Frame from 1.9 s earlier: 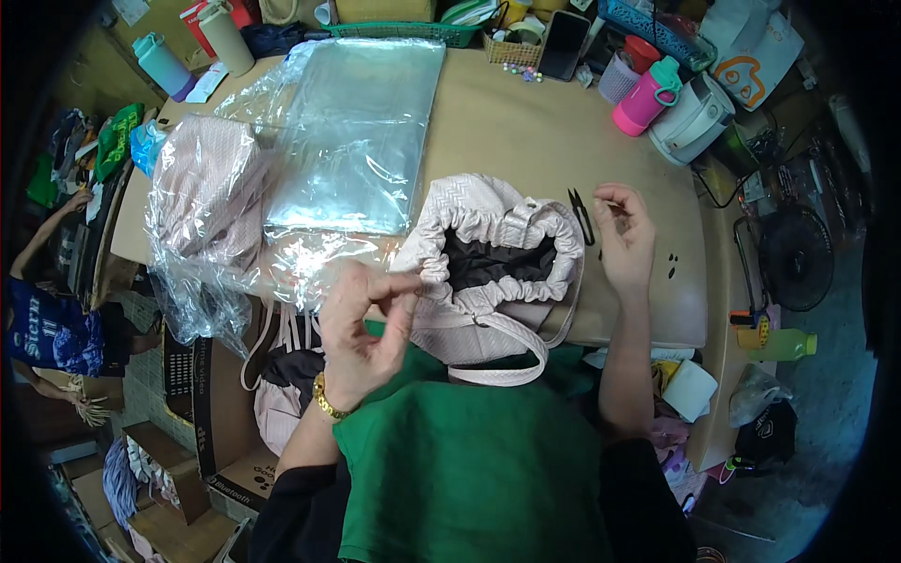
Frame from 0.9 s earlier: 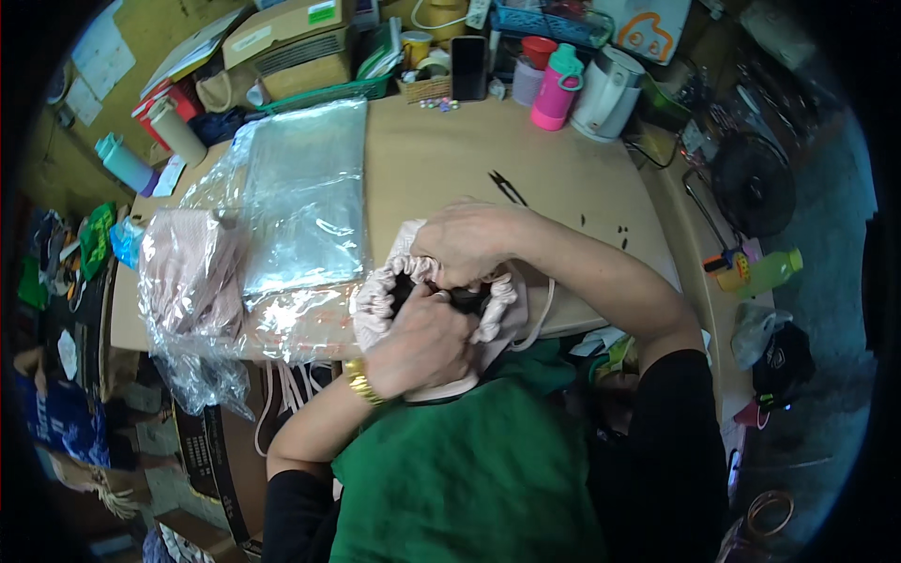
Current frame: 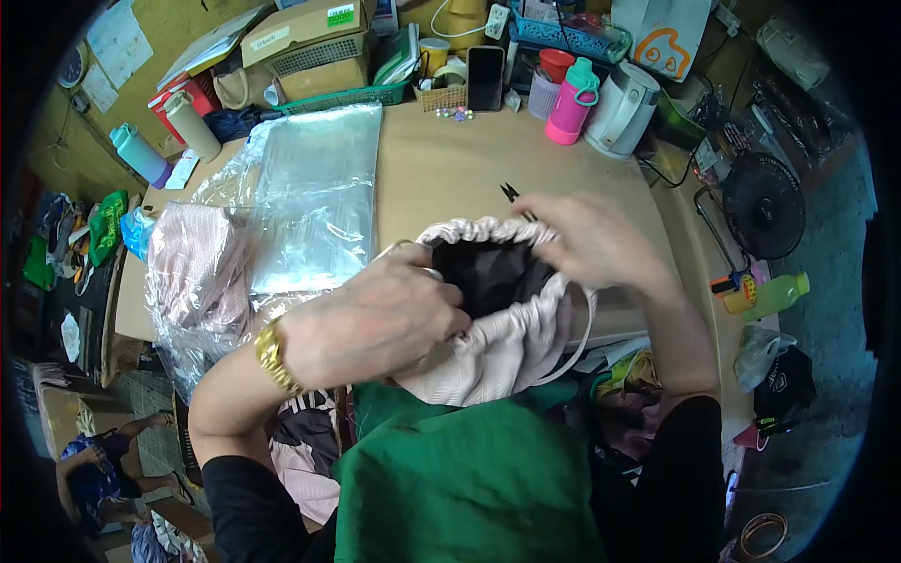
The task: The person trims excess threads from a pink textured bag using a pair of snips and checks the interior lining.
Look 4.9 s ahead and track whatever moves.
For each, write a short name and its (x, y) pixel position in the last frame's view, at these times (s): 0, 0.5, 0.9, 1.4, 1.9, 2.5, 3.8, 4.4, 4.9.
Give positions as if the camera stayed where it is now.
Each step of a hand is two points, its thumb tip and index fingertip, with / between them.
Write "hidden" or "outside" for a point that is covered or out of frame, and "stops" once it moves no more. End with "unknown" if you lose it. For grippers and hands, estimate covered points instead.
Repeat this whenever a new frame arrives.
pink textured bag: (493, 307) (460, 248) (465, 249) (486, 263) (471, 260) (482, 229) (474, 251) (388, 301) (440, 287)
left hand: (416, 341)/(433, 324) (471, 261)/(461, 244) (467, 265)/(471, 258) (491, 287)/(487, 271) (411, 297)/(398, 275) (414, 278)/(415, 245) (256, 323)/(263, 340) (511, 115)/(503, 93) (553, 149)/(497, 136)
right hand: (550, 245)/(527, 212) (517, 231)/(501, 201) (516, 218)/(499, 191) (544, 209)/(537, 208) (524, 280)/(534, 267) (543, 247)/(557, 198) (534, 178)/(564, 209) (510, 175)/outside (600, 97)/(607, 60)

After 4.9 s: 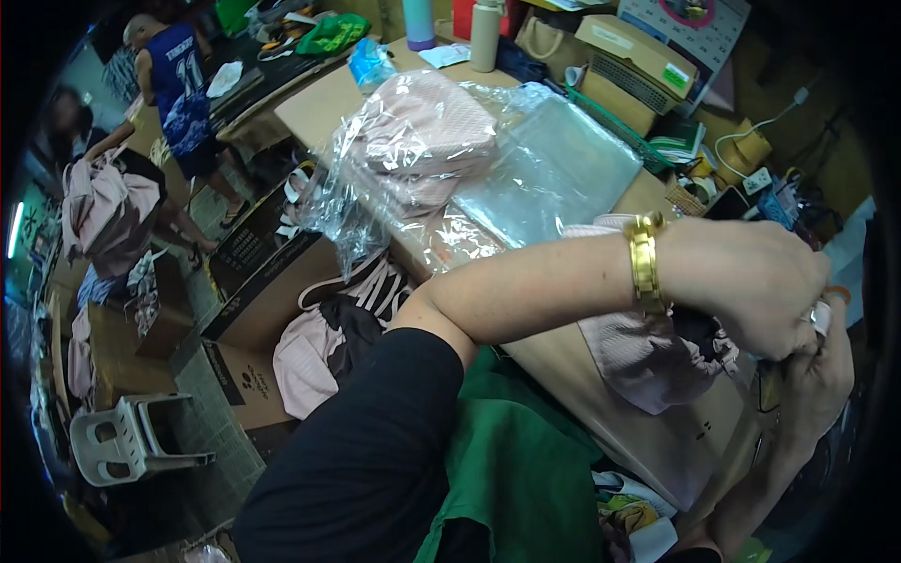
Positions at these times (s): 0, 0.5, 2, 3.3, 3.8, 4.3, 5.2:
pink textured bag: (655, 345) (654, 336) (678, 362) (703, 384) (681, 388) (677, 377) (693, 359)
left hand: (792, 338)/(770, 301) (306, 250)/(274, 254) (662, 323)/(684, 299) (629, 378)/(634, 368) (642, 372)/(644, 358) (648, 378)/(649, 357) (649, 349)/(666, 318)
right hand: (803, 322)/(819, 303) (849, 408)/(846, 409) unknown

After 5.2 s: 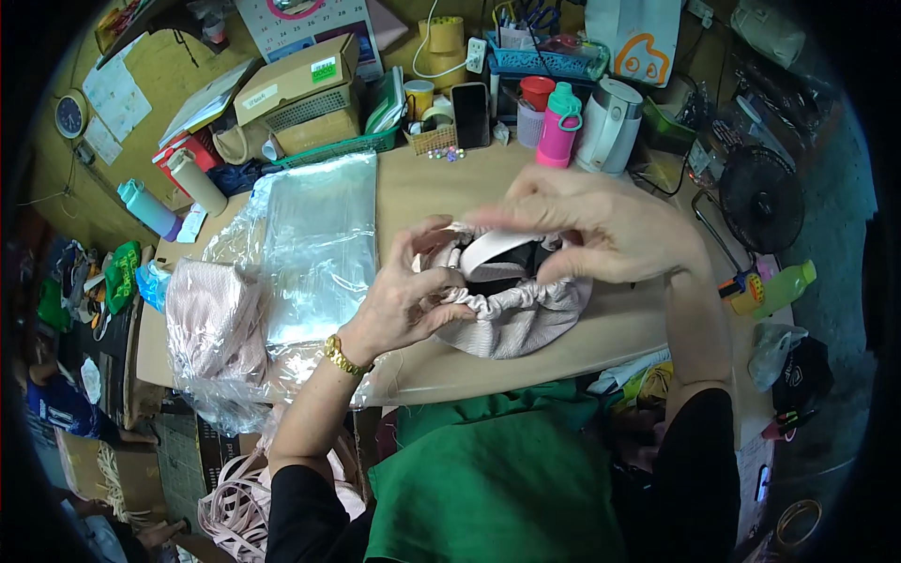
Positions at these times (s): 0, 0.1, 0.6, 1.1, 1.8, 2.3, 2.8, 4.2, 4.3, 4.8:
pink textured bag: (504, 291) (508, 297) (505, 305) (500, 297) (490, 305) (470, 313) (469, 315) (491, 284) (497, 272) (476, 316)
left hand: (471, 315)/(458, 279) (475, 317)/(462, 281) (476, 324)/(464, 292) (474, 322)/(462, 296) (405, 306)/(424, 297) (468, 279)/(472, 257) (476, 278)/(461, 277) (486, 245)/(471, 226) (488, 233)/(474, 209) (415, 187)/(408, 190)
right hand: (543, 253)/(492, 228) (522, 276)/(473, 264) (497, 281)/(497, 278) (542, 326)/(546, 298) (590, 302)/(594, 294) (492, 338)/(493, 322) (503, 342)/(495, 331) (542, 189)/(537, 190) (546, 186)/(541, 186) (596, 193)/(591, 190)

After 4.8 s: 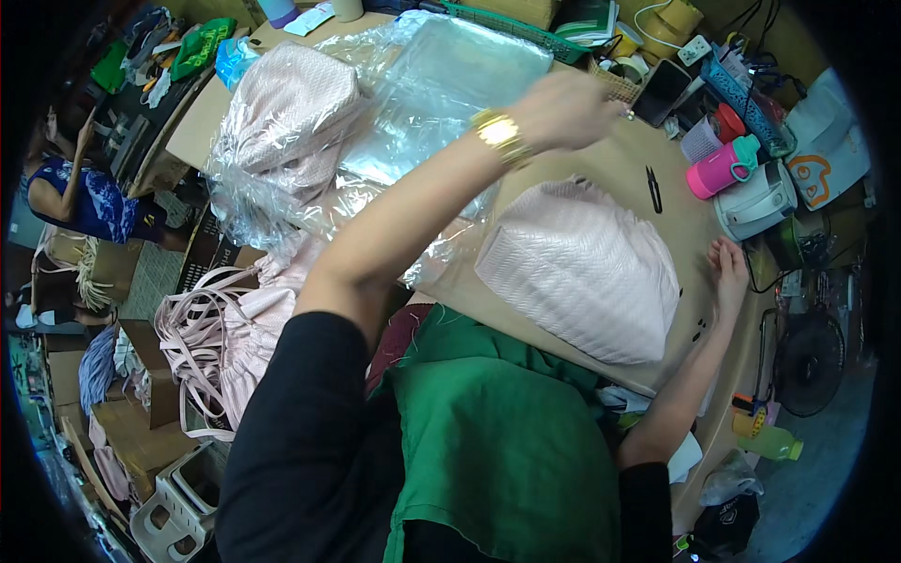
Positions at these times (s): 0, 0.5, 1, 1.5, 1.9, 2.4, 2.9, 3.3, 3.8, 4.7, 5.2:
pink textured bag: (580, 270) (582, 268) (573, 272) (602, 253) (615, 257) (595, 264) (613, 258) (621, 260) (641, 268) (593, 253) (595, 254)
left hand: (613, 120)/(596, 116) (461, 325)/(451, 277) (488, 260)/(486, 255) (515, 230)/(506, 226) (516, 214)/(512, 224) (466, 211)/(458, 191) (542, 266)/(546, 226) (642, 334)/(659, 316) (631, 317)/(616, 323) (534, 203)/(528, 194) (590, 302)/(612, 256)
right hand: (720, 247)/(716, 240) (659, 235)/(649, 230) (635, 212)/(638, 218) (703, 220)/(691, 214) (648, 284)/(656, 293) (667, 317)/(668, 316) (632, 329)/(667, 318) (623, 332)/(655, 322) (668, 210)/(676, 202) (655, 277)/(651, 286) (667, 279)/(656, 290)

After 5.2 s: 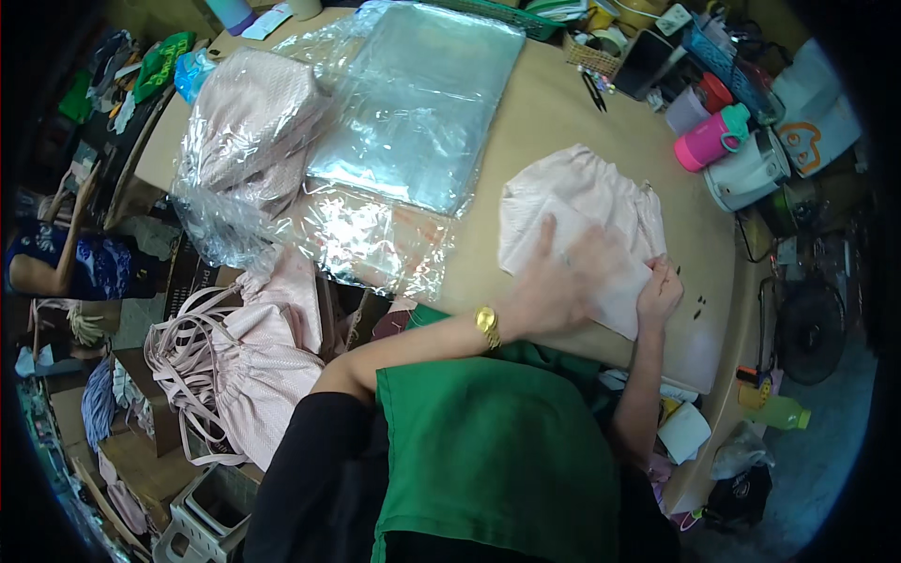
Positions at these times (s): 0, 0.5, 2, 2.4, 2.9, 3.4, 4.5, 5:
pink textured bag: (581, 236) (581, 238) (587, 238) (588, 245) (595, 253) (583, 243) stops
left hand: (582, 289)/(600, 240) (498, 256)/(517, 241) (496, 228)/(501, 225) (495, 226)/(497, 225) (481, 220)/(483, 224) (505, 222)/(511, 225) (496, 267)/(519, 208) (514, 254)/(508, 213)
right hand: (660, 254)/(649, 266) (634, 315)/(643, 310) (539, 239)/(546, 216) (499, 297)/(510, 247) (643, 328)/(667, 301) (620, 340)/(628, 342) (618, 330)/(628, 340) (619, 331)/(627, 338)

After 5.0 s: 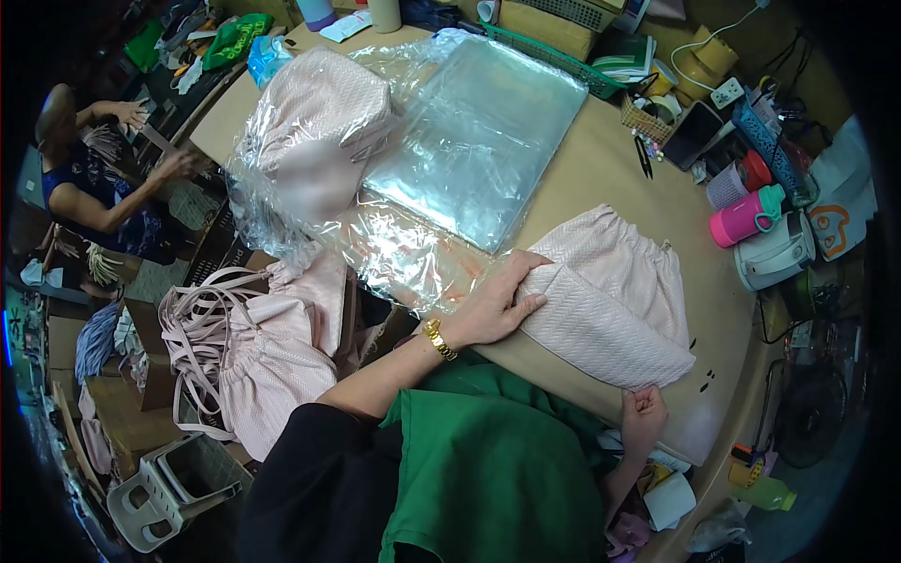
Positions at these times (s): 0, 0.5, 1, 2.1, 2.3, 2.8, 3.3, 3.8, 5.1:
left hand: (545, 302)/(547, 263) (529, 311)/(549, 263) (513, 298)/(550, 261) (560, 315)/(581, 257) (579, 327)/(607, 280) (532, 310)/(552, 303) (522, 300)/(537, 281) (517, 289)/(521, 287) (532, 283)/(542, 292)
right hand: (627, 393)/(634, 401) (627, 392)/(633, 400) (626, 389)/(633, 399) (673, 375)/(689, 377) (656, 356)/(679, 339) (648, 388)/(658, 383) (645, 391)/(671, 368) (641, 388)/(651, 384) (592, 302)/(597, 304)

